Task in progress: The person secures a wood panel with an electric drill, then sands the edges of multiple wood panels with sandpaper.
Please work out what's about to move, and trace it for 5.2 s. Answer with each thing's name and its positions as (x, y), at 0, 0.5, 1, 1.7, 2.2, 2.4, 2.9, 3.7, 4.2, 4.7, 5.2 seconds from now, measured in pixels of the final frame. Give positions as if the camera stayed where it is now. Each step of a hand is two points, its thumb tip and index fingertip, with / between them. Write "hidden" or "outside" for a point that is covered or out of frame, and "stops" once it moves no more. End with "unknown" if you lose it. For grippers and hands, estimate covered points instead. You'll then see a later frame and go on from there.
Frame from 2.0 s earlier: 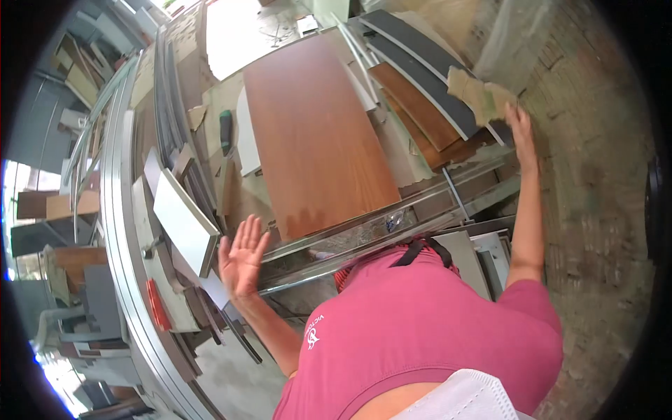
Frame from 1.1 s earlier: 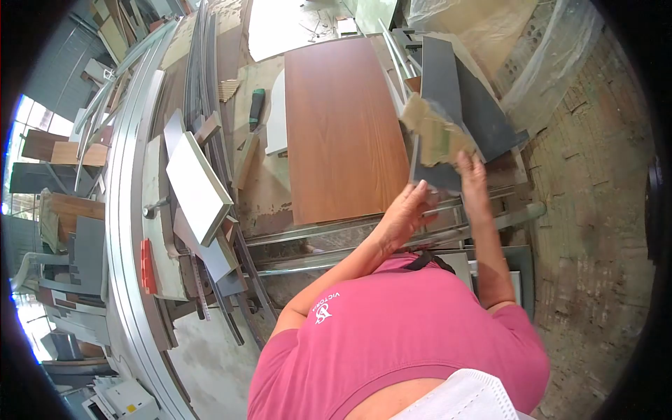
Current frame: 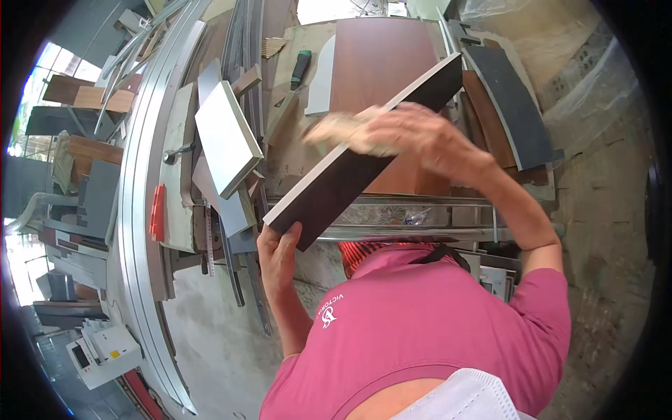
tan torn sandpaper piece: (349, 131) (401, 50) (454, 72) (381, 84) (334, 96) (320, 113) (289, 141) (325, 169) (360, 132) (337, 119) (409, 48)
long narrow dark gray panel: (362, 160) (351, 152) (356, 151) (361, 137) (359, 139) (356, 140) (343, 145) (346, 138) (345, 125) (342, 134) (343, 134)
left hand: (296, 224)/(291, 203) (279, 211)/(284, 197) (277, 214)/(286, 201) (286, 214)/(308, 203) (292, 220)/(310, 209) (291, 220)/(312, 212) (294, 225)/(293, 215) (284, 221)/(288, 213) (286, 222)/(296, 219) (295, 224)/(307, 223) (297, 227)/(308, 221)
right hand: (404, 137)/(374, 137) (442, 86)/(422, 68) (475, 92)/(463, 79) (424, 111)/(402, 97) (381, 109)/(356, 103) (358, 123)/(339, 117) (341, 151)/(314, 147) (385, 182)/(358, 177) (392, 136)/(374, 129) (388, 105)/(362, 105) (409, 56)/(402, 49)

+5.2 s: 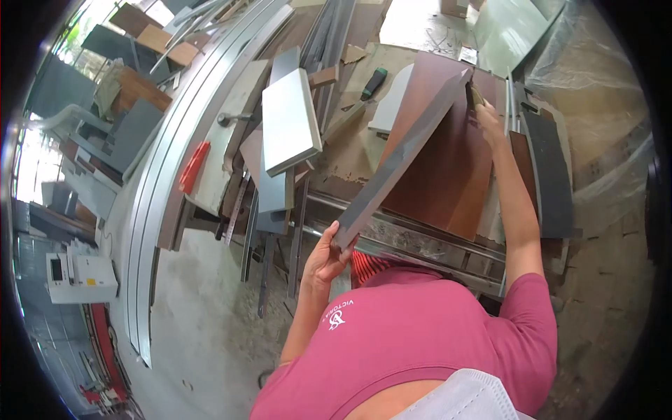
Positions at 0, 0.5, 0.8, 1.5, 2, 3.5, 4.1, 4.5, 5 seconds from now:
tan torn sandpaper piece: (477, 99) (448, 102) (400, 94) (490, 152) (568, 216) (570, 205) (535, 217) (528, 192) (413, 156)
long narrow dark gray panel: (403, 155) (381, 155) (321, 134) (298, 110) stops
notched dark gray panel: (549, 173) (549, 173) (549, 173) (549, 173) (549, 173) (544, 168) (521, 156) (439, 178) (441, 189)
left hand: (334, 223)/(345, 222) (322, 231)/(320, 221) (280, 213)/(283, 199) (286, 163)/(284, 160) (316, 182)/(325, 184) (489, 215)/(489, 218) (498, 169)/(498, 172) (403, 180)/(407, 182) (403, 205)/(399, 196)
right hand: (475, 105)/(471, 97) (457, 108)/(446, 101) (417, 110)/(404, 102) (499, 176)/(492, 162) (571, 234)/(571, 229) (575, 227)/(569, 223) (550, 249)/(544, 237) (544, 219)/(544, 208) (454, 169)/(438, 163)

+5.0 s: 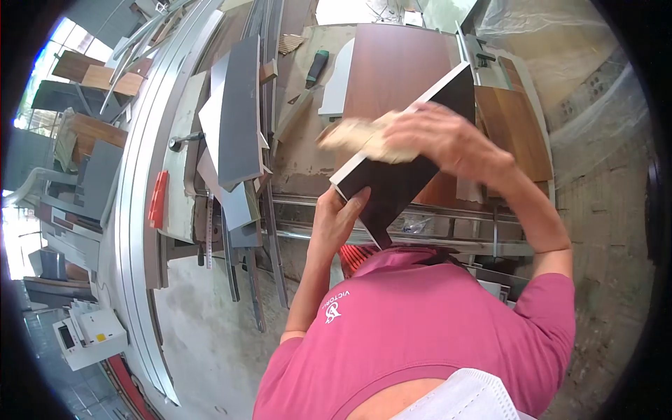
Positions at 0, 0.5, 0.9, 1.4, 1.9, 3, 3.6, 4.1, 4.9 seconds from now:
tan torn sandpaper piece: (365, 139) (470, 86) (459, 104) (463, 101) (462, 96) (435, 106) (431, 127) (354, 52) (400, 58)
notched dark gray panel: (407, 163) (399, 149) (388, 149) (389, 149) (382, 139) (388, 135) (389, 155) (370, 111) (348, 131)
left hand: (368, 193)/(363, 183) (351, 184)/(350, 177) (326, 165)/(336, 161) (306, 158)/(330, 151) (309, 161)/(329, 158) (320, 172)/(336, 166) (342, 180)/(358, 170) (395, 179)/(346, 141) (330, 179)/(323, 165)
right hand: (415, 143)/(395, 140) (478, 92)/(474, 82) (482, 140)/(476, 118) (477, 120)/(465, 107) (478, 136)/(469, 117) (466, 149)/(457, 123) (403, 198)/(412, 157) (347, 93)/(353, 57) (421, 82)/(411, 71)

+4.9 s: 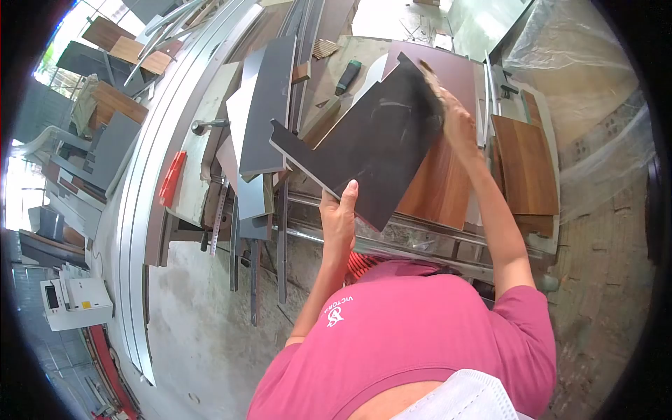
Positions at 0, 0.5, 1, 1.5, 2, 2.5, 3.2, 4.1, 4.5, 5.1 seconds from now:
tan torn sandpaper piece: (430, 80) (377, 154) (400, 166) (465, 116) (519, 159) (502, 156) (496, 156) (569, 213) (557, 185) (517, 204)
notched dark gray panel: (373, 142) (372, 141) (377, 135) (328, 122) (204, 122) (249, 111) (250, 125) (244, 126) stops
left hand: (352, 183)/(346, 169) (342, 179)/(342, 167) (351, 167)/(356, 159) (264, 183)/(282, 165) (193, 164)/(197, 156) (223, 167)/(230, 158) (232, 175)/(244, 173) (465, 220)/(470, 219) (513, 197)/(511, 204) (500, 177)/(501, 183)
right hand: (447, 105)/(439, 93) (423, 181)/(403, 170) (436, 194)/(428, 182) (469, 141)/(472, 124) (527, 187)/(526, 178) (513, 179)/(513, 167) (506, 184)/(509, 169) (572, 233)/(569, 229) (568, 201)/(563, 198) (534, 232)/(523, 226)

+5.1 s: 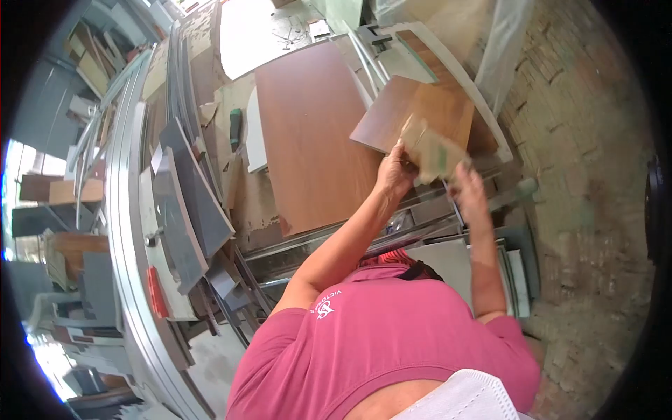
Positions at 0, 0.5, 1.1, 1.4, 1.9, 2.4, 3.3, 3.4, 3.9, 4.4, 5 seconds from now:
tan torn sandpaper piece: (432, 150) (435, 77) (226, 125) (326, 96) (346, 164) (337, 203) (380, 139) (323, 151) (254, 242) (379, 214) (401, 144)
square brown wood-grain panel: (415, 118) (288, 164) (257, 194) (251, 193) (253, 191) (305, 164) (309, 191) (306, 195) (300, 205) (314, 196) (330, 195)
left hand: (399, 137)/(409, 138) (250, 204)/(259, 193) (242, 248)/(235, 231) (236, 250)/(234, 237) (222, 230)/(227, 221) (252, 203)/(262, 194) (268, 223)/(275, 213) (267, 224)/(279, 215) (245, 250)/(259, 225) (284, 223)/(290, 217) (280, 228)/(289, 221)
right hand: (463, 165)/(452, 165) (467, 117)/(457, 102) (271, 130)/(244, 124) (337, 103)/(327, 89) (362, 176)/(355, 160) (359, 232)/(346, 228) (390, 156)/(377, 126) (366, 160)/(340, 139) (278, 228)/(261, 234) (422, 203)/(395, 208) (406, 185)/(409, 162)

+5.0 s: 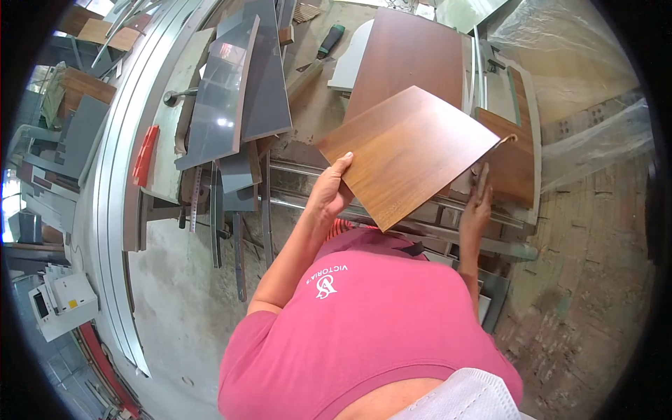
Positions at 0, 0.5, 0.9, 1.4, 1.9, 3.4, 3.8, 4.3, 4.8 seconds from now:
tan torn sandpaper piece: (491, 155) (491, 117) (478, 138) (458, 166) (422, 160) (481, 179) (471, 179) (493, 172) (542, 182)
square brown wood-grain panel: (407, 154) (432, 166) (445, 141) (234, 102) (237, 115) (260, 107) (239, 102) (252, 97) (252, 97)
left hand: (350, 153)/(358, 152) (366, 164)/(377, 164) (353, 150)/(374, 146) (203, 148)/(207, 140) (224, 158)/(240, 159) (285, 154)/(302, 149) (250, 141)/(259, 141) (390, 162)/(410, 172) (486, 181)/(475, 187)
right hand: (475, 188)/(488, 172) (446, 187)/(453, 171) (436, 181)/(436, 165) (458, 195)/(453, 185) (431, 188)/(426, 176) (488, 204)/(480, 196) (481, 203)/(472, 195) (502, 197)/(493, 192) (542, 195)/(533, 206)

